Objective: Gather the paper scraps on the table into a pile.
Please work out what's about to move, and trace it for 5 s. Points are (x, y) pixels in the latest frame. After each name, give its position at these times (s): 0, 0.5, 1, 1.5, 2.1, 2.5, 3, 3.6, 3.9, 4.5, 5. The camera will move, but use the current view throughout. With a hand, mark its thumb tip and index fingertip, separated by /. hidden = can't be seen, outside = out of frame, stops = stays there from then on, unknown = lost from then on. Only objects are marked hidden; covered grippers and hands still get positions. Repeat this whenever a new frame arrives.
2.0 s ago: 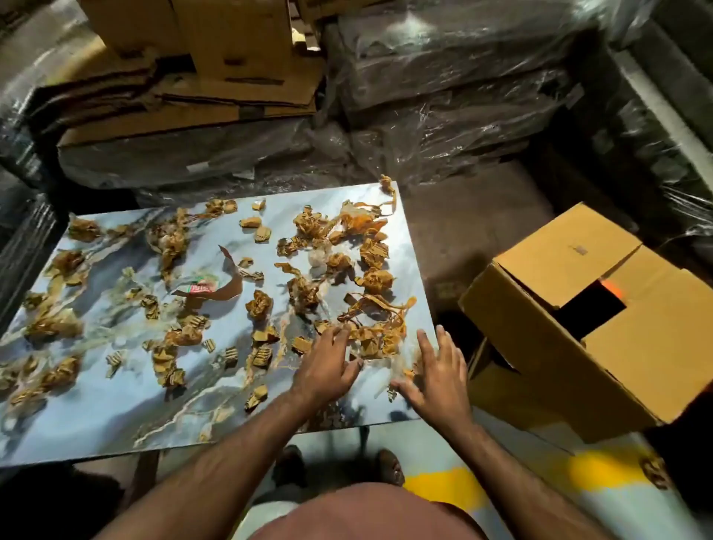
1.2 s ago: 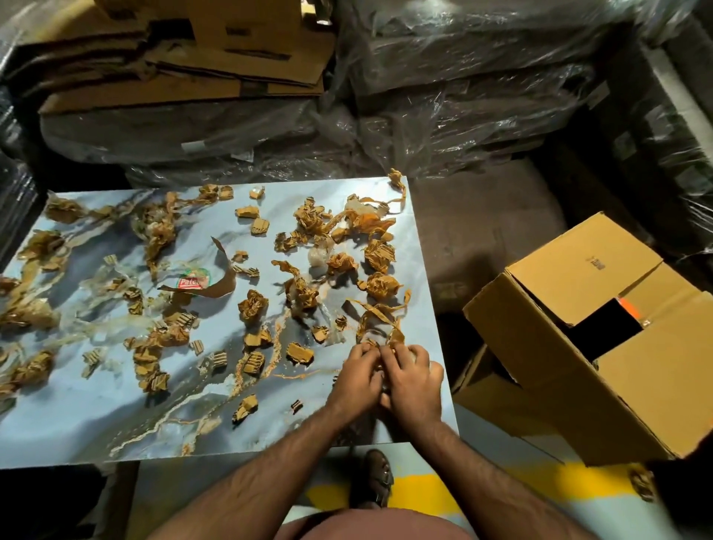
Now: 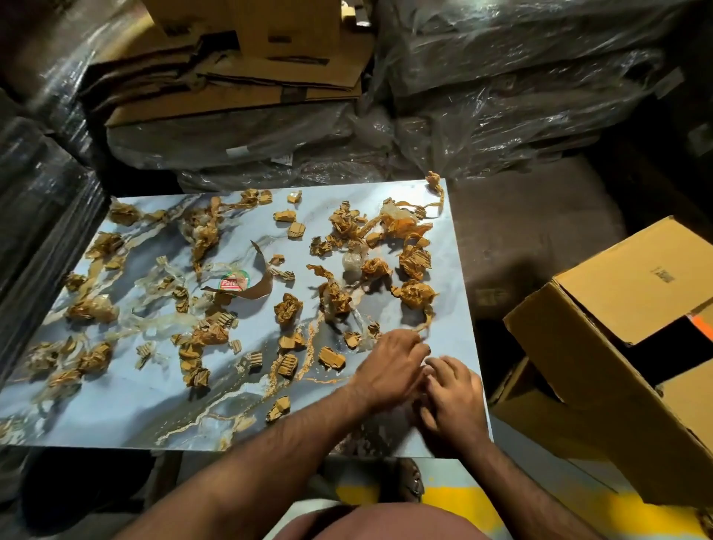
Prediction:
bunch of tangled brown paper strips: (424, 376) (425, 391) (420, 373) (412, 378) (349, 311) (242, 255) (221, 276) (227, 288) stops
left hand: (432, 368)/(424, 351) (417, 365)/(422, 343) (421, 363)/(406, 329) (425, 386)/(408, 343) (297, 293)/(306, 284) (245, 283)/(239, 271) (211, 289)/(214, 266) (214, 288)/(218, 258) (227, 293)/(229, 256) (216, 288)/(232, 254) (211, 269)/(224, 251)
right hand: (421, 409)/(423, 386) (430, 404)/(437, 380) (402, 403)/(414, 361) (406, 386)/(407, 367) (344, 309)/(345, 323) (241, 254)/(237, 261) (225, 281)/(228, 268) (224, 298)/(243, 266) (224, 294)/(230, 262) (257, 271)/(243, 240) (288, 286)/(281, 263)

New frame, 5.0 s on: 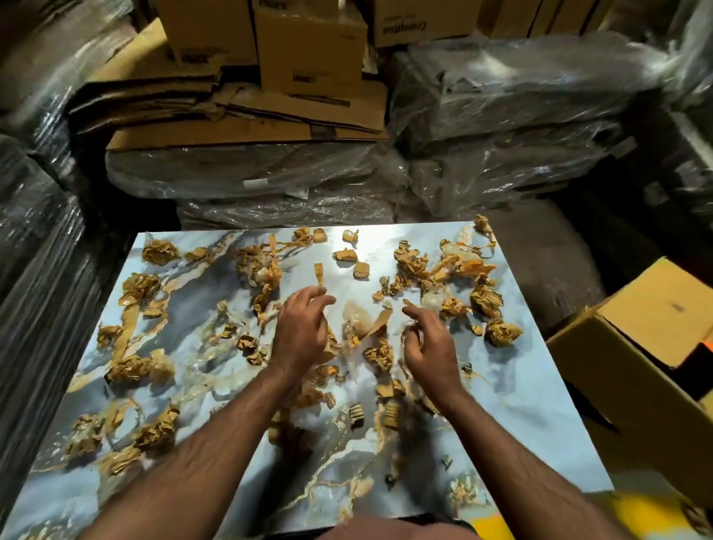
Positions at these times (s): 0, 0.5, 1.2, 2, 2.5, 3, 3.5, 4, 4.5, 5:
bunch of crumpled brown paper balls: (495, 320) (495, 320) (470, 309) (457, 314) (471, 332) (479, 325) (430, 296) (312, 310) (299, 327) (310, 334)
left hand: (318, 316)/(331, 297) (457, 328)/(457, 304) (455, 311)/(450, 280) (456, 321)/(451, 299) (476, 334)/(479, 314) (474, 323)/(475, 310) (377, 285)/(387, 281) (308, 338)/(297, 310) (315, 366)/(283, 308) (314, 363)/(304, 318)
right hand: (412, 333)/(402, 309) (487, 340)/(510, 306) (472, 325)/(474, 311) (457, 330)/(459, 306) (474, 351)/(479, 312) (487, 335)/(484, 324) (431, 297)/(438, 312) (309, 274)/(323, 293) (296, 320)/(299, 313) (310, 329)/(305, 313)

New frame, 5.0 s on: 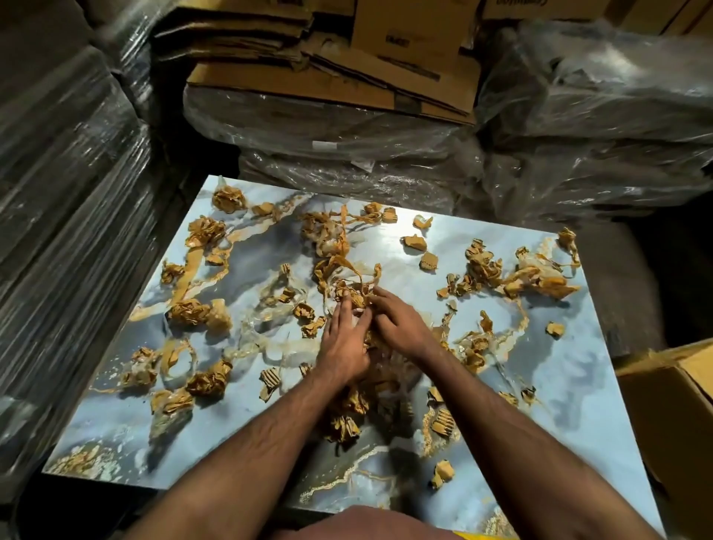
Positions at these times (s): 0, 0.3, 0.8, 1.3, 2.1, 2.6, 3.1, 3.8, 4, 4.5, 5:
bunch of crumpled brown paper balls: (365, 317) (373, 326) (377, 317) (380, 333) stops
bunch of orange-brown paper and tape scraps: (538, 276) (538, 276) (538, 276) (538, 276) (538, 276) (538, 276) (524, 289) (522, 285) (518, 283) (518, 291) (519, 291)
small paper wad with a tail: (567, 238) (567, 238) (567, 238) (567, 238) (567, 238) (554, 251) (534, 252) (534, 252) (534, 252) (534, 252) (540, 264)
crumpled corrugated paper clump: (481, 267) (481, 267) (481, 267) (481, 267) (491, 258) (492, 258) (499, 263) (512, 243) (512, 243) (511, 245) hidden
left hand: (368, 349)/(366, 300) (376, 348)/(372, 302) (383, 329)/(377, 283) (469, 303)/(469, 290) (538, 278)/(500, 247) (540, 280)/(492, 244) (527, 268)/(491, 243) (535, 285)/(521, 259) (533, 284)/(518, 252) (524, 247)/(500, 225) (522, 267)/(526, 256)
right hand: (375, 315)/(369, 296) (378, 347)/(377, 306) (391, 325)/(393, 293) (525, 315)/(520, 302) (557, 314)/(576, 265) (560, 238)/(550, 234) (540, 314)/(533, 267) (523, 300)/(530, 264) (520, 297)/(521, 271) (523, 298)/(534, 283) (529, 296)/(542, 266)

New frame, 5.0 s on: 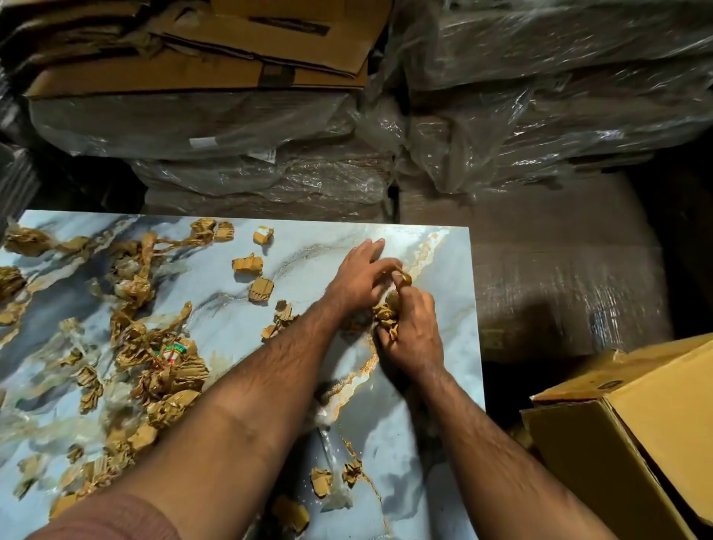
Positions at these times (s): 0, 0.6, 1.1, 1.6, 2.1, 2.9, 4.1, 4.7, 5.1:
bunch of orange-brown paper and tape scraps: (388, 312) (384, 336) (375, 340) (371, 348) (384, 358) (152, 358) (151, 383) (165, 388) (165, 388)
left hand: (387, 282)/(396, 264) (365, 303)/(369, 291) (371, 311)/(368, 294) (360, 300)/(386, 321) (404, 365)/(397, 331) (121, 348)/(134, 337) (127, 401)/(123, 354) (58, 409)/(66, 379) (101, 523)/(128, 485)
right hand: (380, 326)/(397, 283) (364, 354)/(388, 318) (346, 369)/(373, 310) (361, 392)/(370, 335) (379, 377)/(374, 361) (126, 402)/(124, 341) (124, 419)/(117, 361) (124, 424)/(109, 392) (215, 520)/(222, 476)

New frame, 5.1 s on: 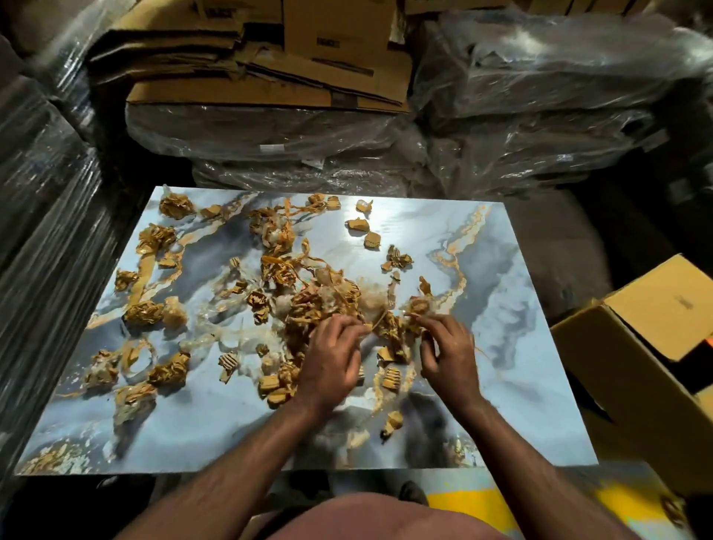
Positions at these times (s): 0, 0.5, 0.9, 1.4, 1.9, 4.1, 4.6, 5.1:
bunch of small corrugated cardboard scraps: (399, 336) (399, 336) (399, 336) (398, 351) (419, 344) (456, 337) (451, 347) (444, 346)
left hand: (353, 348)/(364, 327) (406, 411)/(409, 388) (406, 431)/(385, 387) (399, 400)/(379, 360) (422, 380)/(411, 333) (464, 311)/(461, 298) (463, 331)/(448, 307) (451, 352)/(435, 337)
right hand: (427, 340)/(417, 322) (470, 426)/(481, 383) (434, 436)/(426, 361) (406, 424)/(407, 354) (429, 398)/(443, 340) (456, 338)/(476, 307) (457, 342)/(452, 333) (450, 359)/(448, 346)

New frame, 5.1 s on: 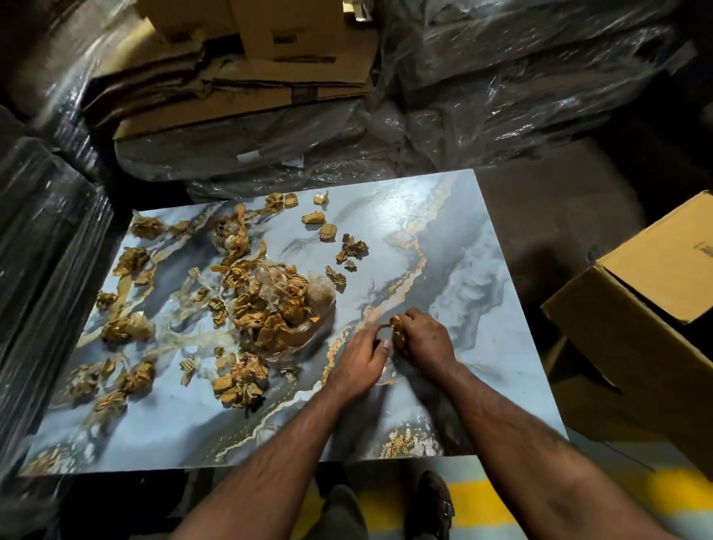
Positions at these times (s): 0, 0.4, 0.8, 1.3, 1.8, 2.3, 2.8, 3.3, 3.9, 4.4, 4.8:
bunch of small corrugated cardboard scraps: (400, 332) (394, 298) (290, 260) (263, 287) (264, 298) (265, 298) (270, 301) (266, 293) (274, 304) stops
left hand: (390, 338)/(382, 324) (343, 326)/(354, 318) (236, 274)/(248, 272) (236, 270)/(238, 260) (252, 292)/(256, 270) (247, 317)/(251, 278) (263, 315)/(254, 281) (258, 312)/(238, 270) (236, 327)/(218, 292) (134, 395)/(127, 373) (64, 405)/(62, 379)
right hand: (402, 345)/(399, 331) (385, 311)/(388, 310) (267, 278)/(284, 266) (243, 308)/(256, 266) (243, 295)/(254, 264) (234, 295)/(257, 271) (240, 278)/(255, 265) (278, 309)/(266, 278) (289, 338)/(273, 312) (200, 415)/(181, 399) (79, 435)/(114, 377)

